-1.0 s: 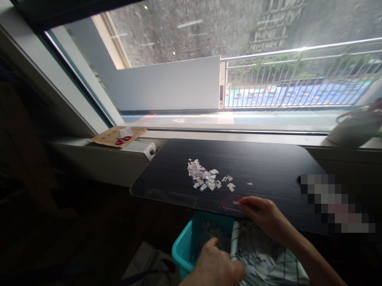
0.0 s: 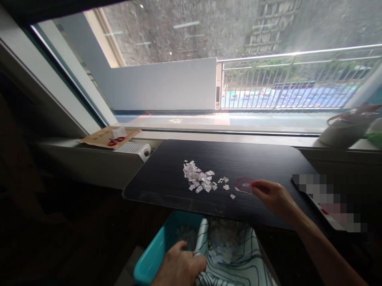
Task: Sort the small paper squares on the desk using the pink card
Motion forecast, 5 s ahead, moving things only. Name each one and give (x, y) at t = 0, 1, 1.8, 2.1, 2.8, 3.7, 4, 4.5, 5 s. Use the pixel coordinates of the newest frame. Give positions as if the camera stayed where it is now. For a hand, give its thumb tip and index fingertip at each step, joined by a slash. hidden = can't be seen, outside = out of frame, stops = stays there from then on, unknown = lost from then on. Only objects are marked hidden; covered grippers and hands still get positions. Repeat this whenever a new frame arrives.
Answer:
translucent pink card: (244, 185) (242, 187) (256, 183) (248, 196) (244, 207) (238, 207) (250, 185) (240, 208) (233, 177)
teal plastic bin: (169, 246) (170, 245) (173, 245) (176, 245) (176, 245) (176, 246) (178, 246) (178, 246) (172, 246)
striped cloth-lined bin: (232, 253) (231, 254) (234, 254) (240, 257) (238, 257) (237, 256) (240, 256) (240, 256) (234, 252)
small white paper square: (226, 188) (231, 192) (233, 203) (233, 203) (230, 210) hidden hidden hidden hidden
left hand: outside/(198, 282) outside/(198, 284) outside/(201, 283) outside/(204, 285) outside/(204, 285) outside/(205, 285) outside/(206, 285) outside/(207, 283) outside/(200, 283)
right hand: (250, 187)/(247, 187) (253, 189)/(249, 189) (264, 189)/(261, 187) (257, 202)/(252, 201) (253, 209)/(249, 211) (248, 210)/(244, 212) (258, 193)/(254, 191) (252, 208)/(248, 209) (241, 182)/(239, 182)

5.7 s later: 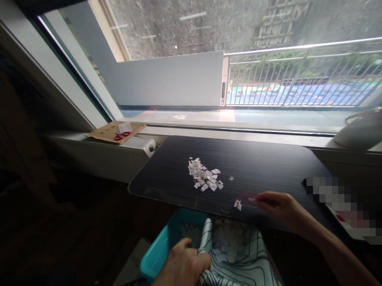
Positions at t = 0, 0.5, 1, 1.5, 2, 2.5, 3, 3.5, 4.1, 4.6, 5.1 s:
translucent pink card: (247, 199) (249, 214) (229, 202) (231, 184) (232, 188) (244, 207) (228, 179) (238, 208) (226, 188) (226, 192) (228, 189)
teal plastic bin: (174, 243) (181, 243) (170, 241) (163, 242) (164, 242) (170, 240) (167, 242) (167, 240) (166, 243) (163, 243) (162, 244)
striped cloth-lined bin: (236, 253) (244, 257) (231, 252) (223, 249) (224, 250) (231, 250) (228, 250) (228, 250) (229, 250) (222, 249) (221, 249)
left hand: outside/(202, 281) outside/(209, 285) outside/(198, 284) (191, 284)/(191, 282) (194, 285)/(193, 282) (202, 284)/(200, 282) outside/(195, 283) (197, 284)/(197, 281) outside/(196, 285) (190, 284)/(192, 284) outside/(191, 284)
right hand: (256, 202)/(253, 202) (260, 217)/(256, 217) (240, 207)/(236, 209) (240, 190)/(236, 190) (242, 191)/(239, 192) (256, 215)/(251, 215) (236, 182)/(233, 182) (249, 210)/(245, 211) (235, 193)/(231, 194) (234, 192)/(230, 194) (236, 194)/(233, 197)

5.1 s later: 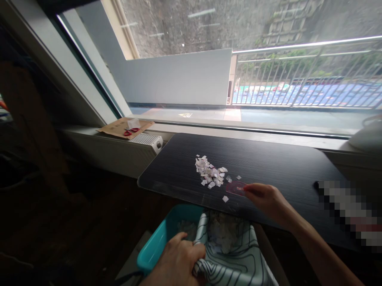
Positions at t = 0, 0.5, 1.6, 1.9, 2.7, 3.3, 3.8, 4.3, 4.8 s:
translucent pink card: (236, 188) (234, 206) (241, 181) (235, 191) (235, 207) (232, 200) (230, 176) (231, 188) (247, 161)
teal plastic bin: (170, 237) (172, 236) (179, 235) (200, 237) (206, 238) (206, 238) (194, 234) (186, 234) (191, 235)
striped cloth-lined bin: (228, 245) (232, 246) (239, 247) (264, 254) (273, 258) (271, 257) (254, 250) (245, 248) (251, 249)
small translucent square: (239, 177) (239, 177) (239, 177) (239, 177) (239, 177) (220, 204) hidden hidden hidden
left hand: (196, 279)/(199, 276) (201, 276)/(200, 276) (208, 280)/(206, 277) outside/(228, 277) outside/(236, 276) outside/(236, 276) (224, 284)/(220, 272) outside/(211, 272) (222, 282)/(217, 274)
right hand: (244, 193)/(241, 195) (245, 207)/(242, 210) (249, 183)/(245, 183) (246, 190)/(242, 191) (248, 206)/(244, 208) (243, 205)/(238, 209) (238, 180)/(233, 182) (239, 189)/(237, 194) (255, 165)/(251, 164)

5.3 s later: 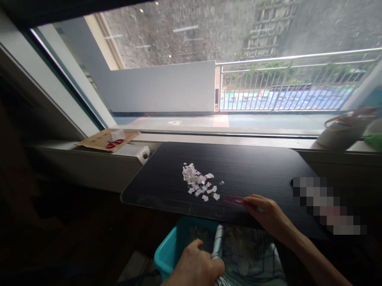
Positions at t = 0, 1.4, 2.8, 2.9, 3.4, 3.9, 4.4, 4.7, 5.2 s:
translucent pink card: (233, 200) (228, 200) (222, 194) (224, 195) (240, 212) (242, 215) (230, 202) (236, 201) (239, 209)
teal plastic bin: (186, 245) (192, 247) (159, 252) (160, 253) (165, 251) (167, 252) stops
striped cloth-lined bin: (248, 256) (252, 255) (217, 256) (219, 257) (225, 258) (228, 259) stops
small white paper square: (217, 196) (217, 196) (214, 202) (215, 203) (221, 208) (221, 208) (221, 208) (228, 207) hidden
left hand: outside/(212, 279) outside/(219, 282) outside outside outside outside outside outside outside
right hand: (244, 201)/(240, 204) (238, 207)/(234, 209) (233, 197)/(230, 195) (234, 197)/(231, 196) (249, 215)/(245, 214) (252, 219)/(248, 217) (241, 206)/(237, 203) (245, 205)/(241, 202) (250, 217)/(246, 214)

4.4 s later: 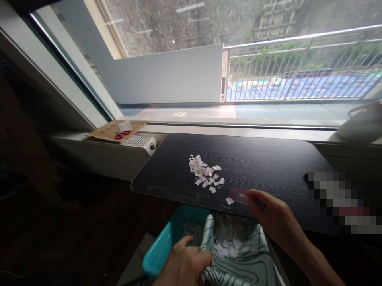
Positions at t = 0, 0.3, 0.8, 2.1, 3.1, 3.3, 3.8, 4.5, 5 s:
translucent pink card: (239, 195) (245, 194) (248, 202) (228, 196) (225, 188) (219, 185) (220, 183) (215, 185) (206, 194)
teal plastic bin: (177, 240) (177, 239) (177, 239) (175, 236) (186, 236) (192, 237) stops
striped cloth-lined bin: (236, 248) (236, 248) (237, 249) (234, 246) (245, 249) (253, 251) stops
left hand: (208, 284)/(205, 277) (203, 283)/(204, 278) (203, 285)/(207, 278) (201, 278)/(204, 273) outside/(214, 273) outside/(219, 275) outside/(220, 274) stops
right hand: (251, 200)/(246, 196) (255, 198)/(250, 195) (260, 210)/(255, 207) (239, 200)/(235, 199) (236, 192)/(232, 190) (229, 188)/(225, 185) (230, 185)/(226, 183) (225, 188)/(221, 187) (217, 195)/(214, 199)

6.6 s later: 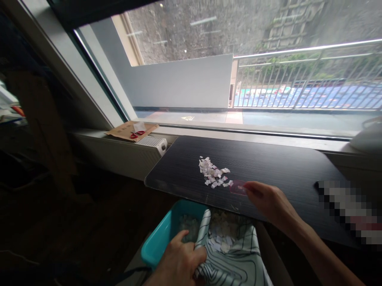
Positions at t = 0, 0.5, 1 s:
translucent pink card: (238, 188) (240, 183) (246, 187)
teal plastic bin: (175, 232) (185, 238) (198, 240)
striped cloth-lined bin: (230, 245) (241, 250) (248, 257)
left hand: (199, 275)/(198, 271) (206, 274)/(205, 282) outside/(220, 279)
right hand: (247, 191)/(243, 191) (249, 185)/(244, 184) (256, 193)/(251, 190)

